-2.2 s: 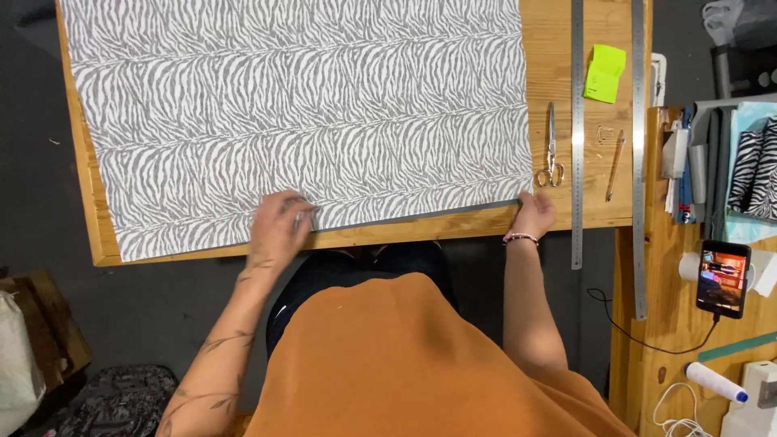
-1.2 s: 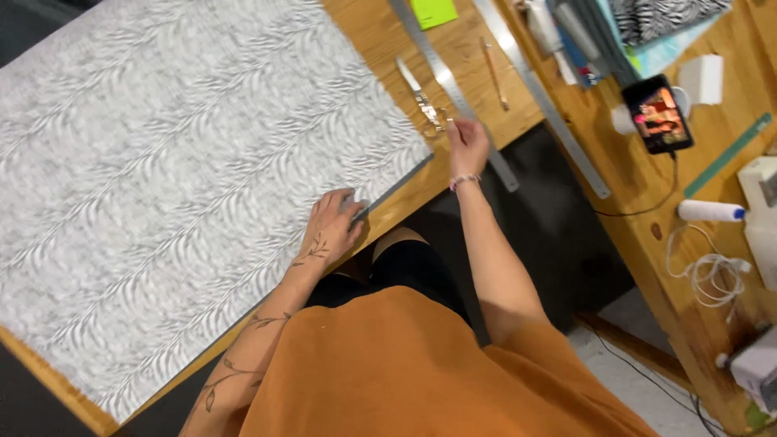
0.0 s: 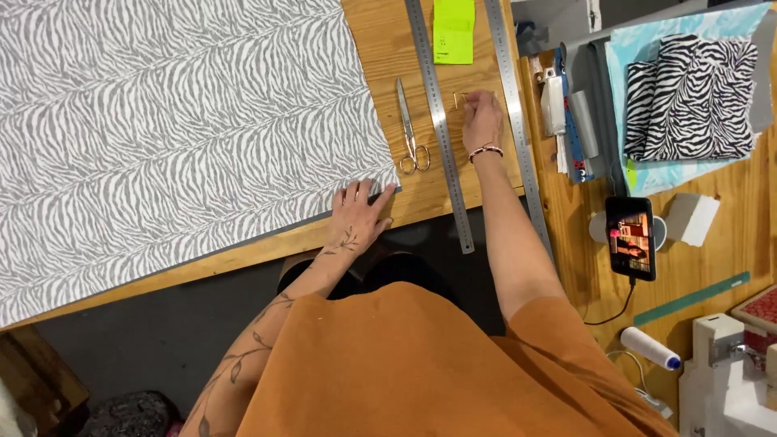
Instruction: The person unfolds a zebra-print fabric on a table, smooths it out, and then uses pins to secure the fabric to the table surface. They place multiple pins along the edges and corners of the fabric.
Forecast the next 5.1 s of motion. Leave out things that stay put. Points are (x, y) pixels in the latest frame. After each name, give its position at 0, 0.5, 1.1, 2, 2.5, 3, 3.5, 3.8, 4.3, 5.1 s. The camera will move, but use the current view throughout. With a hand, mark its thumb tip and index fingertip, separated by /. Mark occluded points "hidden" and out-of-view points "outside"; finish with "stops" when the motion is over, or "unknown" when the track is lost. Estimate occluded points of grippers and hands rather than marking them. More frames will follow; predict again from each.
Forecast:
zebra-print fabric sheet: (176, 121) (176, 121) (176, 121) (176, 121) (165, 150) (172, 141) (178, 127) stops
sewing pin: (465, 97) (413, 152) (393, 176) (394, 178) (388, 181) (384, 185) hidden hidden hidden hidden
sewing pin: hidden hidden hidden hidden hidden hidden hidden (467, 110) (437, 122) (387, 174)
left hand: (388, 219)/(391, 185) (387, 220)/(391, 187) (381, 221)/(384, 192) (382, 234)/(380, 196) (381, 237)/(379, 196) (379, 235)/(378, 194) (387, 229)/(386, 189) (389, 227)/(386, 191) (359, 213)/(361, 192) (145, 276)/(112, 252)
right hand: (470, 104)/(471, 99) (416, 159)/(412, 155) (399, 185)/(399, 184) (398, 186)/(400, 185) (388, 187)/(393, 186) (385, 188)/(388, 185) (460, 124)/(467, 118) (462, 110)/(472, 108) (433, 135)/(430, 129) (394, 155)/(397, 153)

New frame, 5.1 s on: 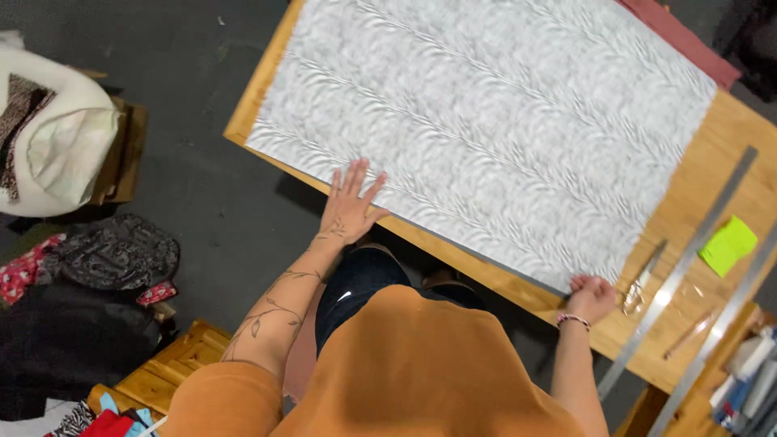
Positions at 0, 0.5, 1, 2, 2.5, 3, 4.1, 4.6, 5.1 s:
zebra-print fabric sheet: (486, 121) (486, 121) (483, 105) (466, 109) (469, 109) (472, 115) (464, 110) stops
dark grey fabric: (498, 265) (498, 265) (517, 279) (511, 279) (514, 279) (509, 277) (473, 247) (471, 259) outside
sewing pin: (574, 282) (467, 198) (326, 152) (271, 153) (273, 153) (268, 154) hidden hidden hidden
left hand: (391, 211)/(386, 175) (290, 155)/(279, 127) (272, 145)/(256, 125) (246, 143)/(249, 137) (250, 144)/(251, 138) (255, 146)/(254, 139) (258, 137)/(253, 134) (248, 136)/(244, 134) (246, 140)/(242, 140)
right hand: (598, 277)/(598, 276) (474, 195)/(477, 192) (325, 153)/(327, 153) (269, 155)/(274, 155) (272, 159)/(275, 158) (271, 155)/(272, 155) (605, 292)/(610, 309) (588, 301)/(599, 312) (591, 317)/(600, 319)

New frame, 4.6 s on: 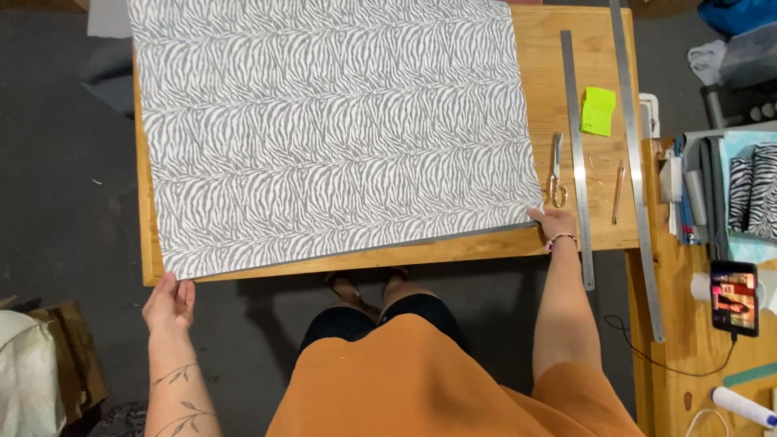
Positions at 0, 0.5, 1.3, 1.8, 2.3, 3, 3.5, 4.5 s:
zebra-print fabric sheet: (338, 125) (340, 130) (362, 130) (357, 117) (357, 117) (357, 117) (337, 103) (347, 105)
dark grey fabric: (425, 240) (99, 36) outside outside outside outside outside outside
left hand: (173, 274)/(168, 274) (173, 279)/(170, 280) (255, 215)/(250, 204) (233, 200)/(206, 179) (227, 198)/(196, 175) (221, 200)/(199, 181) (163, 253)/(168, 258) (180, 266)/(183, 273)
right hand: (528, 212)/(542, 214) (540, 221)/(548, 217) (535, 220)/(541, 219) (428, 173)/(428, 157) (170, 129)/(151, 99) (124, 17)/outside (127, 17)/outside outside

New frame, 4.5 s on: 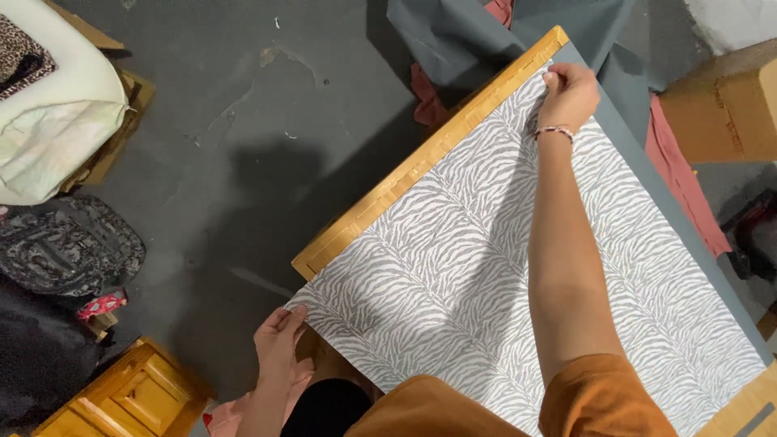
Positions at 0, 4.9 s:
zebra-print fabric sheet: (534, 279) (563, 306)
dark grey fabric: (571, 55) (577, 93)
right hand: (554, 75)/(550, 68) outside

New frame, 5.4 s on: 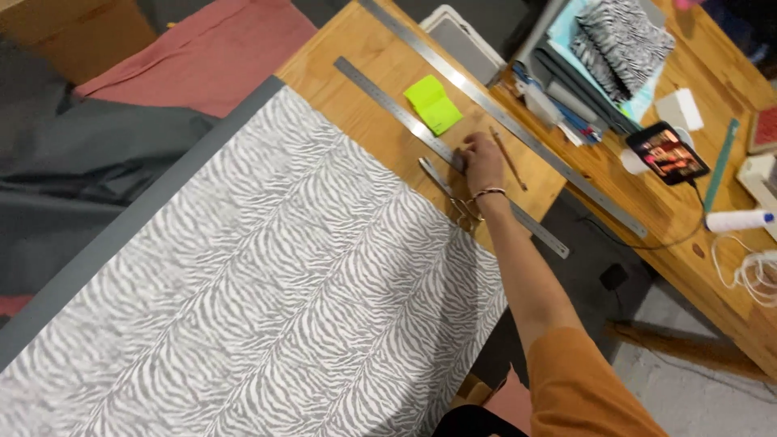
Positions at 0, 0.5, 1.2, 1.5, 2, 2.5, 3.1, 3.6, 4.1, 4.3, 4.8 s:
zebra-print fabric sheet: (273, 297) (273, 297) (273, 297) (273, 297) (249, 312) (252, 308) (225, 338) (216, 348) (202, 373) (225, 377) (225, 377)
dark grey fabric: (97, 176) (97, 176) (97, 176) (97, 176) outside outside outside outside (69, 186) stops
sewing pin: (463, 146) (354, 226) outside outside outside outside outside outside hidden hidden hidden
right hand: (464, 153)/(467, 142) (367, 240)/(353, 232) outside outside outside outside outside outside outside outside (368, 342)/(365, 332)

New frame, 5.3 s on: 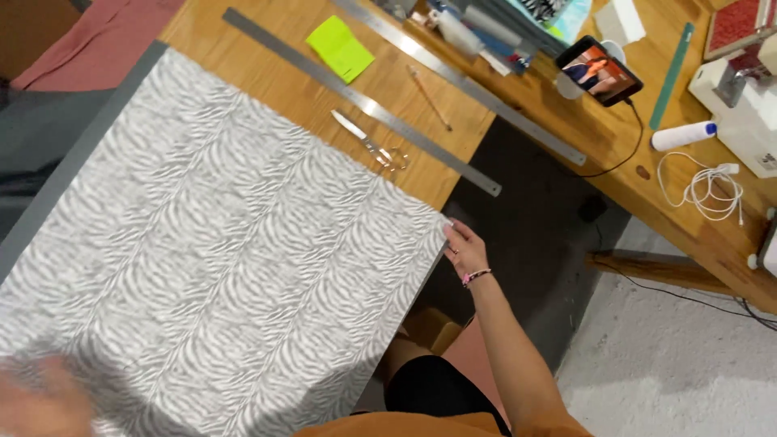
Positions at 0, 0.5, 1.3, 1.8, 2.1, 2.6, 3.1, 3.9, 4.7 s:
zebra-print fabric sheet: (206, 267) (205, 283) (202, 302) (203, 301) (203, 300) (186, 281) (186, 281) (156, 293) (155, 292)
dark grey fabric: (43, 164) (43, 164) (43, 164) (43, 164) (43, 164) (43, 164) (43, 164) outside outside
sewing pin: hidden hidden hidden hidden hidden hidden (228, 113) (198, 66) (197, 65)
right hand: (447, 229)/(451, 221) (448, 231)/(454, 227) (452, 233)/(458, 232) (451, 234)/(459, 233) (453, 236)/(459, 236) (424, 182)/(427, 178) (233, 120)/(228, 111) (201, 69)/(203, 67) (203, 66)/(202, 63)

